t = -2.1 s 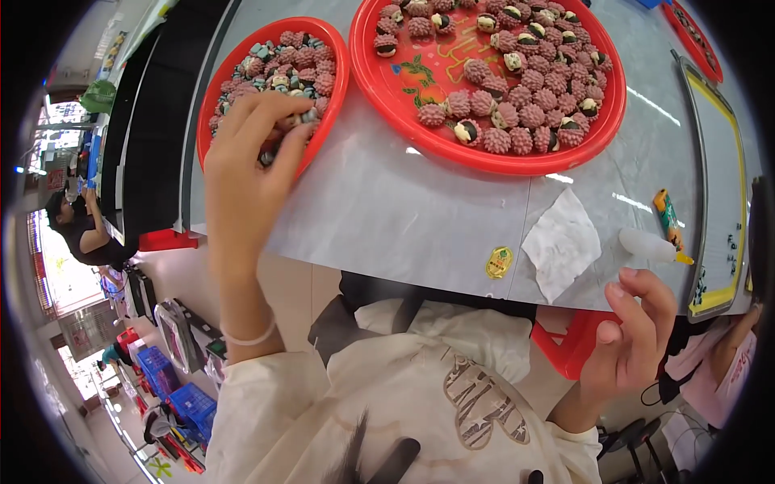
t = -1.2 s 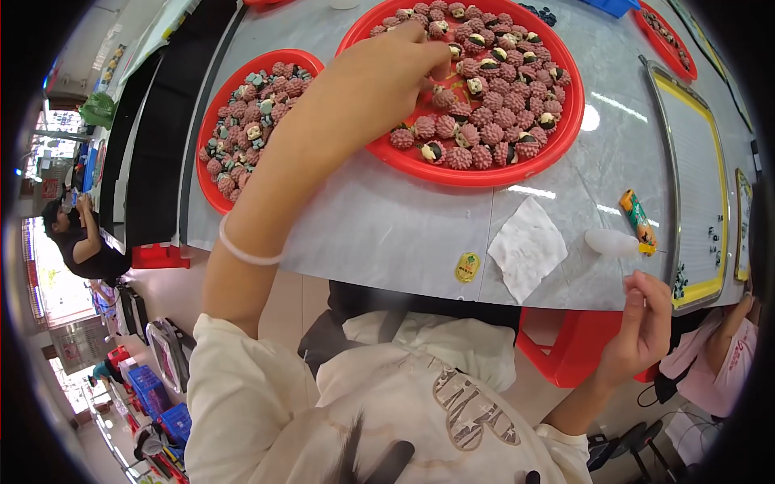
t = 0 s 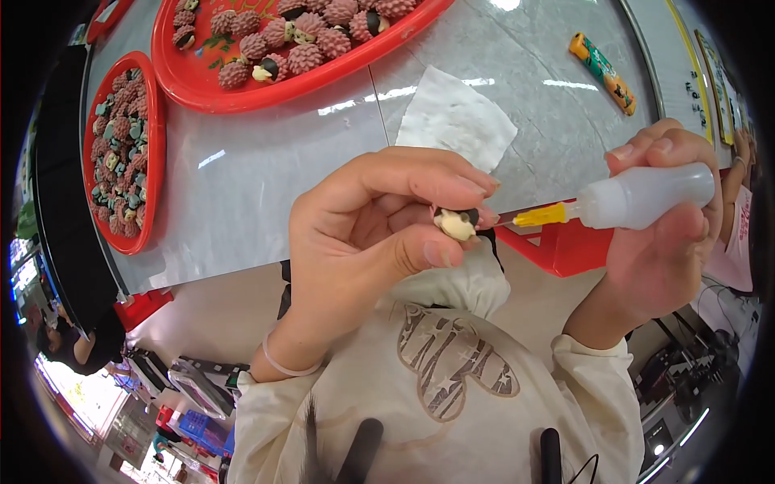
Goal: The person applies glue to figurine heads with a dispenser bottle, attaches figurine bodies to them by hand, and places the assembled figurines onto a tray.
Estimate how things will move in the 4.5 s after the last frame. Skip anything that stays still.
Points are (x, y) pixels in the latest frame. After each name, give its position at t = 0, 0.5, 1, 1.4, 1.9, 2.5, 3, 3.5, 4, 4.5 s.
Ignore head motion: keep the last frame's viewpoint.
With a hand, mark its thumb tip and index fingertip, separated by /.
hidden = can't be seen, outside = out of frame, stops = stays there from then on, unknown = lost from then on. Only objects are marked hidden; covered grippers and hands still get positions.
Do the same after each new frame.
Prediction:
glue bottle with yellow nozzle: (632, 198) (629, 278) (651, 260) (589, 106) stops
pink-haired figurine head: (455, 221) (460, 224) (458, 225) (465, 234) (478, 236) (508, 214) (497, 235) (428, 216) hidden hidden
blue-grey figurine body: hidden hidden hidden hidden hidden (563, 221) (524, 238) (440, 237) hidden hidden
left hand: (474, 255)/(453, 180) (457, 240)/(458, 187) (459, 241)/(454, 192) (461, 249)/(450, 202) (476, 264)/(456, 201) (521, 230)/(487, 171) (501, 273)/(472, 210) (455, 283)/(450, 167) (98, 154)/(101, 127) (185, 36)/(194, 2)
right hand: (696, 228)/(642, 133) (622, 376)/(665, 237) (664, 342)/(691, 223) (580, 126)/(624, 98) (679, 136)/(682, 121) (587, 229)/(591, 178) (527, 244)/(561, 241) (469, 313)/(507, 233) (592, 207)/(593, 165) (650, 159)/(662, 135)

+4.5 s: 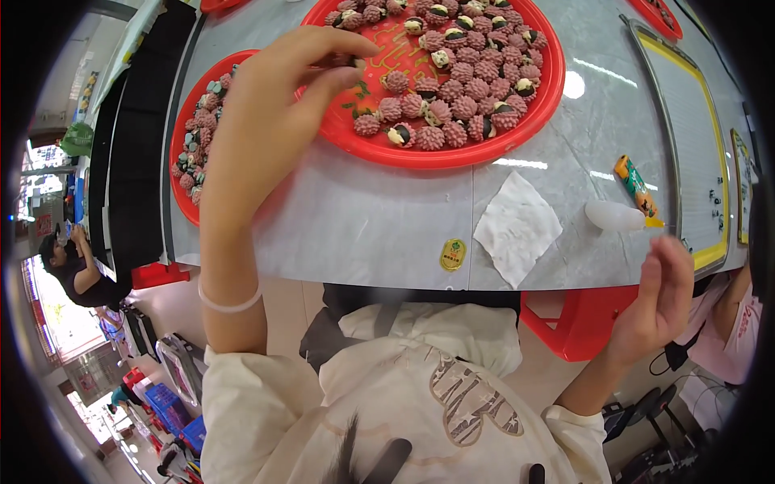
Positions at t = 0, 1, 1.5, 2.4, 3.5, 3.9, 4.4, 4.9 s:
glue bottle with yellow nozzle: (618, 217) (636, 290) (615, 308) (648, 235) (632, 230) stops
pink-haired figurine head: hidden (504, 268) (508, 265) (510, 272) (512, 280) (543, 293) (537, 298) (532, 281)
blue-grey figurine body: hidden hidden hidden hidden (706, 262) (642, 287) (556, 306) (545, 289)
left hand: (349, 76)/(362, 50) (502, 278)/(508, 228) (504, 272)/(512, 233) (505, 277)/(505, 244) (509, 286)/(502, 254) (536, 301)/(541, 267) (532, 321)/(525, 278) (536, 298)/(527, 258)
right hand: (654, 259)/(667, 240) (673, 316)/(656, 246) (651, 367)/(658, 260) (656, 250)/(673, 229) (704, 268)/(712, 253) (654, 303)/(654, 266) (547, 320)/(578, 304) (538, 299)/(567, 293)

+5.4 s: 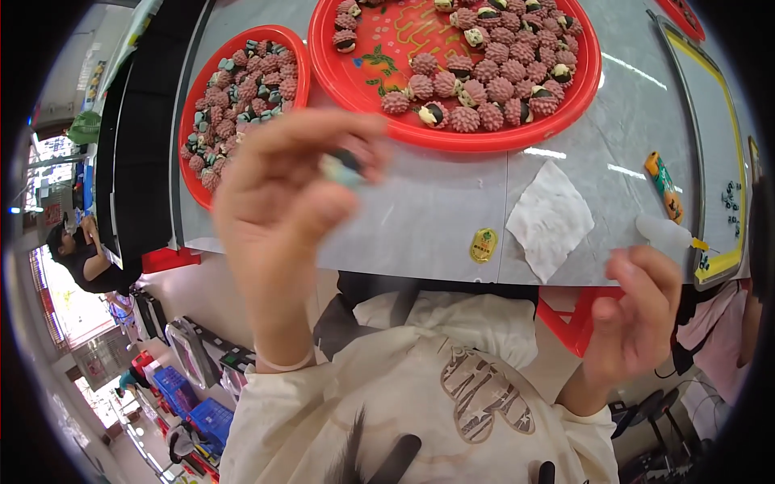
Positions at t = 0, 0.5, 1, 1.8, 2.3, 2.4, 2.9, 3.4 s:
pink-haired figurine head: (345, 161) (522, 264) (527, 276) (318, 144) (245, 107) (245, 99) hidden hidden
blue-grey figurine body: (344, 175) (538, 282) (542, 285) (339, 145) (260, 103) (262, 93) hidden hidden
left hand: (341, 194)/(344, 118) (537, 300)/(521, 241) (526, 297)/(515, 260) (238, 124)/(228, 95) (250, 114)/(247, 91) (253, 106)/(248, 88) (545, 129)/(544, 95) (458, 111)/(445, 85)
right hand: (596, 306)/(620, 270) (525, 297)/(565, 273) (532, 288)/(565, 282) (570, 270)/(584, 239) (564, 255)/(565, 240) (565, 254)/(566, 239) (583, 275)/(587, 263) (689, 257)/(700, 236)

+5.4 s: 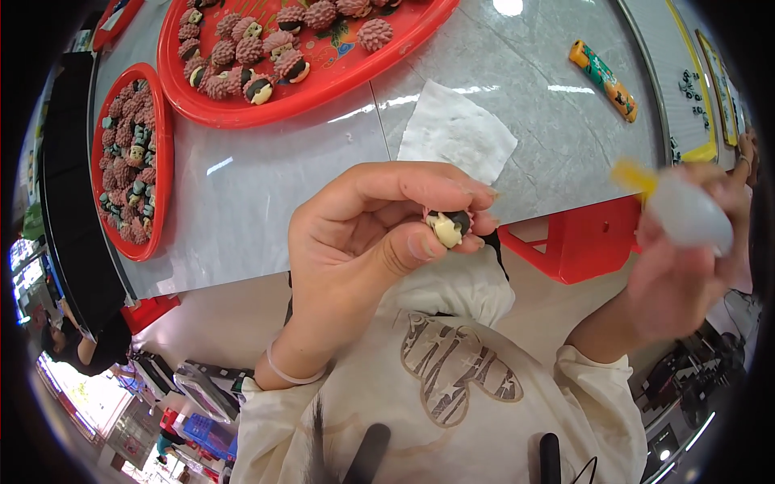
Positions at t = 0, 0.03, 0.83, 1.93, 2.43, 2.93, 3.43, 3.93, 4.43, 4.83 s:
glue bottle with yellow nozzle: (684, 208) (687, 183) (595, 111) stops
pink-haired figurine head: (448, 226) (453, 227) (455, 237) (490, 249) (521, 253) (515, 266) (295, 190) hidden hidden hidden
blue-grey figurine body: hidden hidden (670, 152) (660, 183) (577, 258) (540, 266) (321, 201) hidden hidden hidden
left hand: (457, 238)/(446, 189) (459, 238)/(448, 189) (447, 253)/(441, 210) (495, 257)/(479, 218) (535, 276)/(500, 209) (516, 308)/(493, 244) (326, 222)/(311, 156) (121, 101)/(120, 78) (222, 65)/(254, 41) (282, 107)/(272, 82)
right hand: (696, 271)/(700, 184) (696, 252)/(700, 175) (682, 160)/(679, 142) (681, 194)/(667, 160) (579, 290)/(604, 232) (520, 280)/(570, 262) (515, 383)/(533, 263) (617, 231)/(604, 163) (634, 146)/(643, 113) (583, 127)/(594, 86)

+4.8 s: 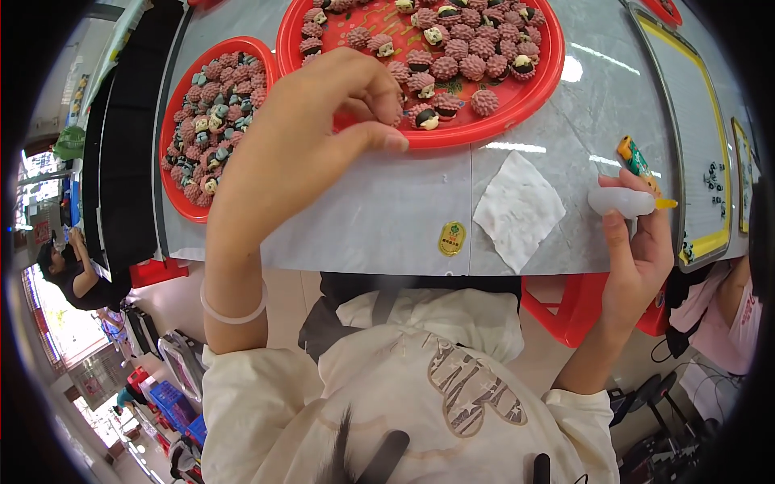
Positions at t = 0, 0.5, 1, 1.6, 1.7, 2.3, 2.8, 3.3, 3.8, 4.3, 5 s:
glue bottle with yellow nozzle: (624, 201) (641, 238) (633, 299) (612, 342) (610, 340) (674, 241) (625, 200) stops
pink-haired figurine head: hidden (450, 220) (508, 278) (508, 274) (508, 275) (511, 268) (491, 268) (515, 278) (543, 289) (533, 301) (348, 174)
blue-grey figurine body: hidden hidden hidden hidden hidden hidden hidden (696, 256) (589, 297) (557, 308) (363, 187)
left hand: (392, 137)/(389, 112) (472, 259)/(431, 180) (506, 299)/(504, 242) (510, 289)/(508, 242) (513, 290)/(506, 246) (518, 285)/(507, 237) (492, 281)/(479, 241) (516, 291)/(507, 250) (553, 307)/(535, 258) (525, 327)/(515, 274) (378, 209)/(365, 146)
right hand: (614, 210)/(630, 177) (655, 265)/(645, 203) (664, 365)/(665, 268) (593, 396)/(648, 313) (589, 403)/(651, 317) (678, 274)/(687, 234) (695, 236)/(704, 212) (698, 264)/(707, 244) (591, 319)/(614, 279) (545, 333)/(579, 304) (540, 345)/(568, 292)

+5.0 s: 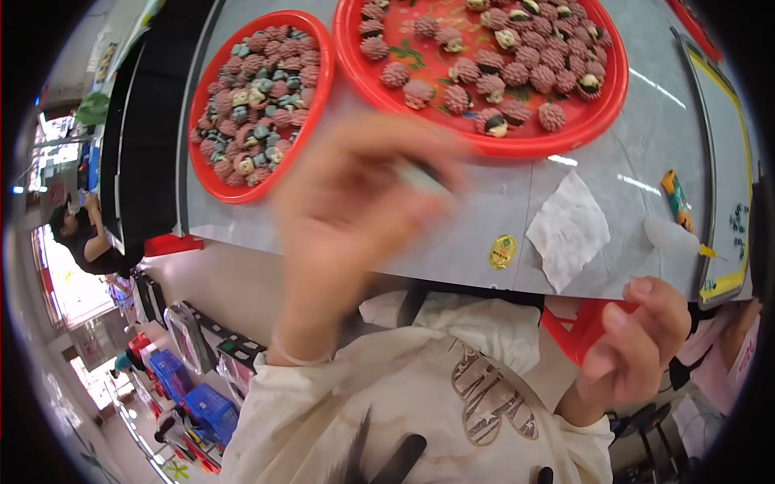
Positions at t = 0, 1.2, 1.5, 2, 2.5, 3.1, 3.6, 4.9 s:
glue bottle with yellow nozzle: (673, 238) (675, 248) (678, 308) (667, 329) (658, 342) (673, 232) stops
pink-haired figurine head: hidden (533, 214) (564, 272) (569, 281) (568, 281) (568, 281) (563, 276) (591, 308)
left hand: (453, 216)/(435, 142) (548, 254)/(519, 172) (573, 291)/(558, 235) (574, 298)/(569, 249) (575, 295)/(569, 253) (569, 292)/(565, 256) (569, 285)/(553, 248) (606, 323)/(588, 271)
right hand: (582, 366)/(615, 315) (652, 243)/(678, 209) (671, 364)/(696, 282) (662, 369)/(706, 303) (614, 431)/(684, 341) (659, 248)/(693, 241) (716, 286)/(721, 272) (645, 326)/(653, 295)

